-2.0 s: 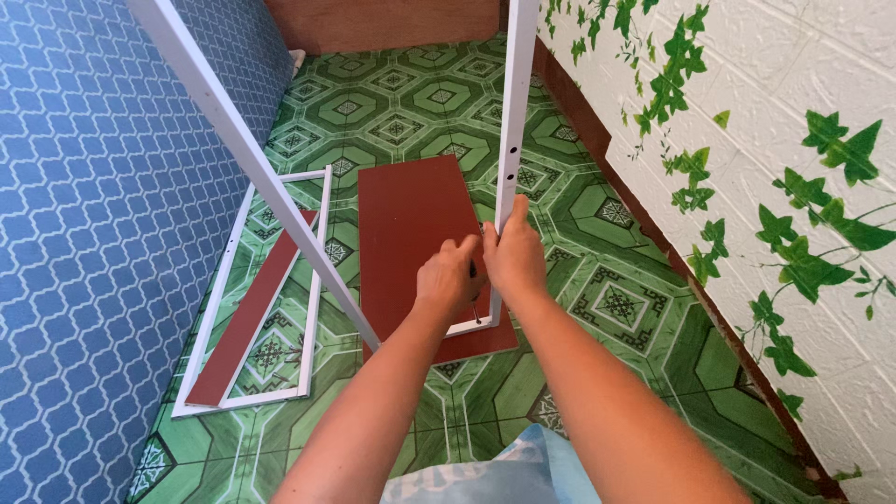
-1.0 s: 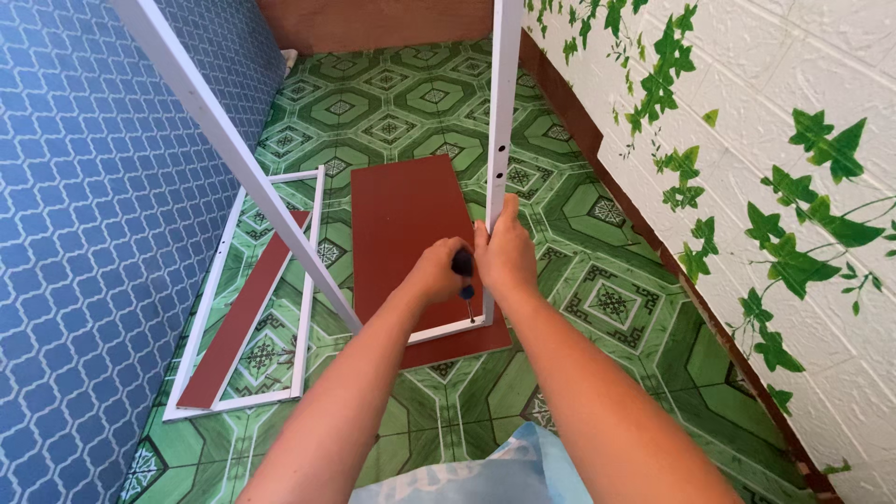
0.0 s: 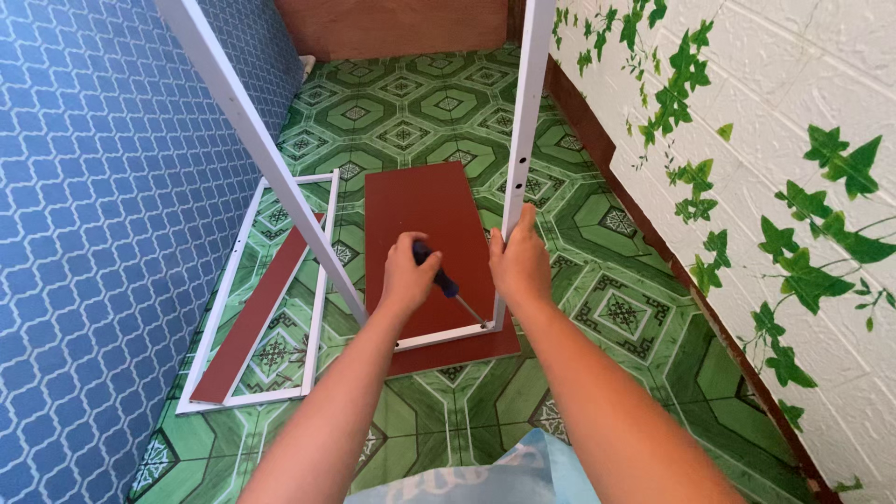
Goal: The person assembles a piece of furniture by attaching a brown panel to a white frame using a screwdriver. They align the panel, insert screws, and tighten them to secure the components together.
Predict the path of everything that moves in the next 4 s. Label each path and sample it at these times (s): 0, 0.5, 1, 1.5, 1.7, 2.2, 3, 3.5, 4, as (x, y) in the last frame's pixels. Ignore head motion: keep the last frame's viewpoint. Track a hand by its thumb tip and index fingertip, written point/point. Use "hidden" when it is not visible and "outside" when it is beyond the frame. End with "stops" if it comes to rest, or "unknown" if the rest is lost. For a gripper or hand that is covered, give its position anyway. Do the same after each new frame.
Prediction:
white metal frame: (517, 174) (514, 173) (513, 177) (512, 176) (518, 180) (530, 183) (555, 189) (553, 200) (547, 200)
blue-handled screwdriver: (448, 287) hidden hidden hidden (429, 372) (363, 336) (273, 327) (301, 339) (327, 352)
left hand: (440, 251)/(422, 232) (466, 289)/(470, 288) (476, 323)/(479, 309) (485, 311)/(485, 304) (480, 297)/(477, 290) (373, 269)/(365, 259) (239, 267)/(234, 260) (256, 292)/(251, 289) (287, 337)/(283, 337)
right hand: (496, 230)/(520, 214) (495, 225)/(521, 206) (496, 212)/(517, 196) (494, 214)/(516, 198) (496, 216)/(522, 201) (500, 228)/(537, 207) (519, 234)/(565, 206) (529, 222)/(572, 196) (532, 216)/(561, 184)

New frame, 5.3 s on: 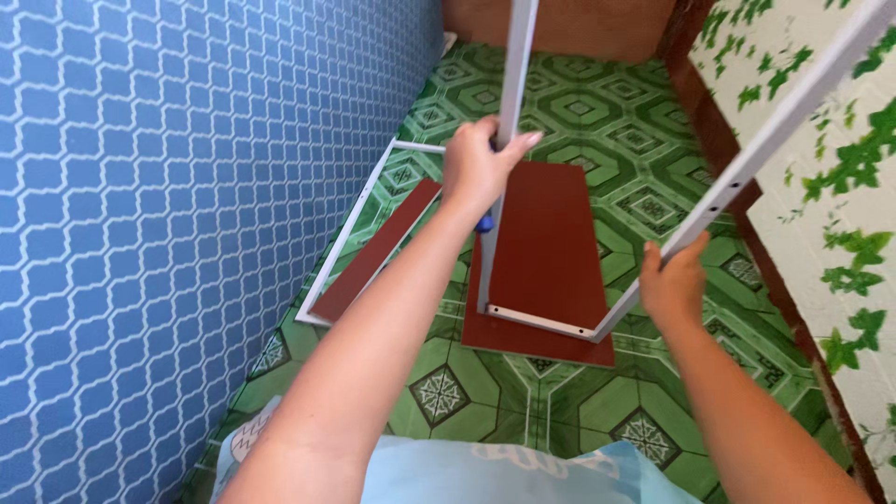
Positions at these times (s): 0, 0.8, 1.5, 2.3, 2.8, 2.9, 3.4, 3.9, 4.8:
white metal frame: (707, 210) (718, 201) (634, 152) (520, 162) (467, 189) (459, 189) (441, 203) (432, 205) (444, 213)
blue-handled screwdriver: (484, 223) (488, 225) (423, 178) (417, 209) (390, 231) (388, 237) (386, 228) (408, 230) (598, 319)
left hand: (540, 134)/(509, 133) (533, 131)/(506, 148) (420, 73)/(416, 107) (369, 159)/(358, 166) (343, 194)/(347, 202) (341, 203)/(347, 213) (333, 205)/(339, 214) (356, 218)/(360, 223) (496, 307)/(472, 300)
right hand: (650, 243)/(710, 230) (744, 127)/(765, 137) (610, 274)/(615, 280) (508, 244)/(514, 261) (452, 261)/(457, 277) (446, 262)/(451, 277) (434, 262)/(436, 273) (426, 270)/(426, 267) (582, 324)/(589, 332)

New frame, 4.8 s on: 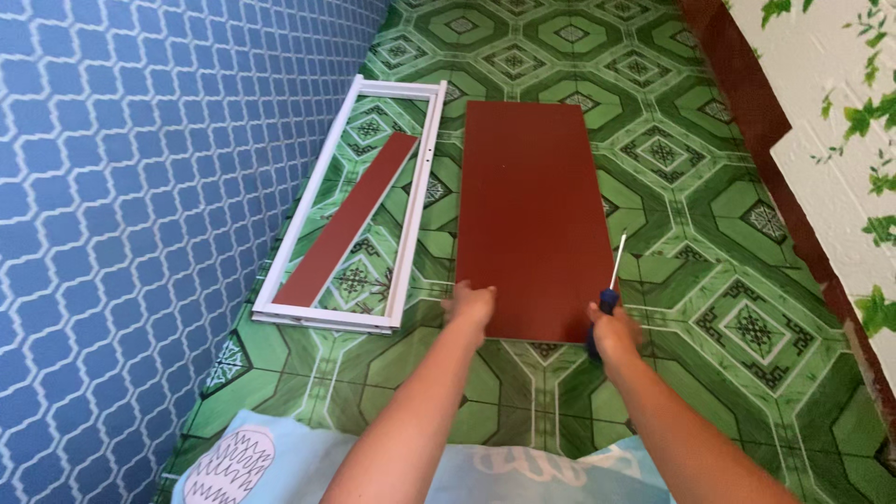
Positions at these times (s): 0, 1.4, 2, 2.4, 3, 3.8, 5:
blue-handled screwdriver: (609, 297) (636, 303) (756, 219) outside outside (645, 245) (418, 335)
wide brown panel with white back: (529, 210) (529, 223) (546, 199) (581, 144) (594, 99) (620, 112) (623, 151)
left hand: (492, 292)/(464, 285) (463, 296)/(453, 303) (465, 228)/(470, 211) (471, 127)/(494, 141) outside (591, 76)/(543, 43) (557, 151)/(511, 119)
right hand: (591, 304)/(599, 311) (616, 309)/(616, 321) (673, 247)/(696, 239) (753, 126)/(810, 129) outside (584, 223)/(638, 217) (530, 247)/(599, 233)

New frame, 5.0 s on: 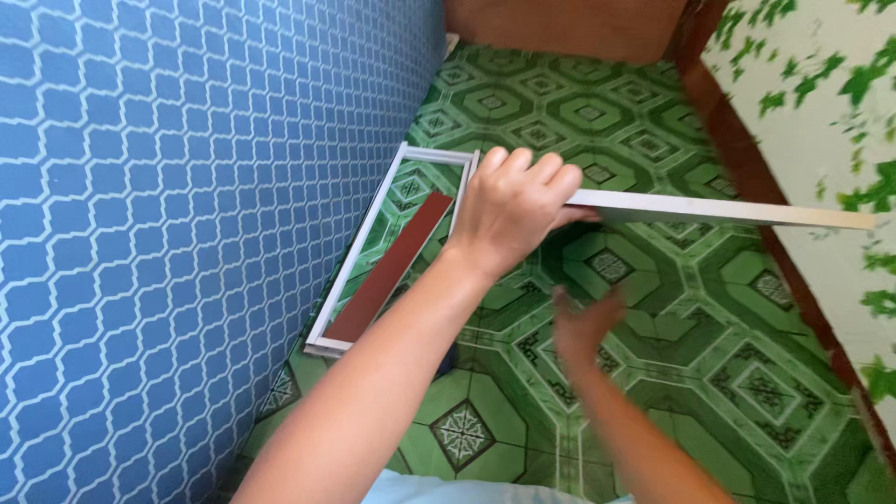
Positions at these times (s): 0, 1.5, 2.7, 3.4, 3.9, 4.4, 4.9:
wide brown panel with white back: (644, 213) (685, 164) (689, 235) (698, 335) (678, 324) (677, 327) (670, 324)
left hand: (592, 213)/(557, 188) (713, 48)/outside (563, 145)/(523, 169) (524, 277)/(521, 255) (558, 281)/(537, 257) stops
right hand: (556, 289)/(620, 280) (835, 120)/outside (787, 194)/(787, 157) (641, 291)/(630, 273) (679, 307)/(697, 257) (837, 287)/(829, 268) (817, 284)/(808, 277)

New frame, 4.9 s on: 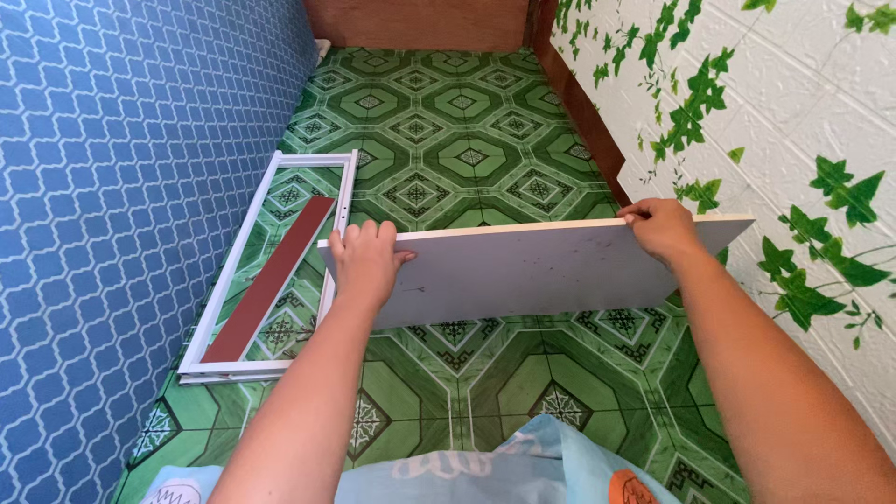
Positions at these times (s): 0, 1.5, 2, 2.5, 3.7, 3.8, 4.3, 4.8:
right hand: (627, 218)/(622, 214) (624, 220)/(625, 201) (615, 220)/(626, 198) (619, 213)/(625, 194) (615, 211)/(646, 184) (619, 211)/(647, 186) (629, 209)/(634, 198) (636, 210)/(640, 191)

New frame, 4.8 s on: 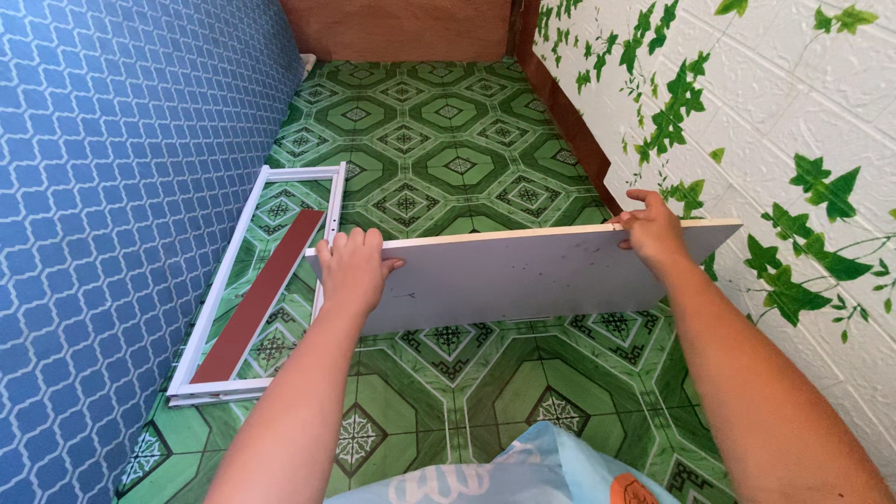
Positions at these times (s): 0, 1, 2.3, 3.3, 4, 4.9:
left hand: (400, 264)/(373, 247) (401, 264)/(375, 247) (390, 271)/(375, 250) (377, 265)/(365, 234) (422, 269)/(410, 247) (406, 253)/(401, 240)
right hand: (624, 214)/(627, 195) (511, 276)/(493, 224) (483, 249)/(491, 237) (500, 262)/(497, 243) (521, 271)/(511, 218) (609, 259)/(614, 242)

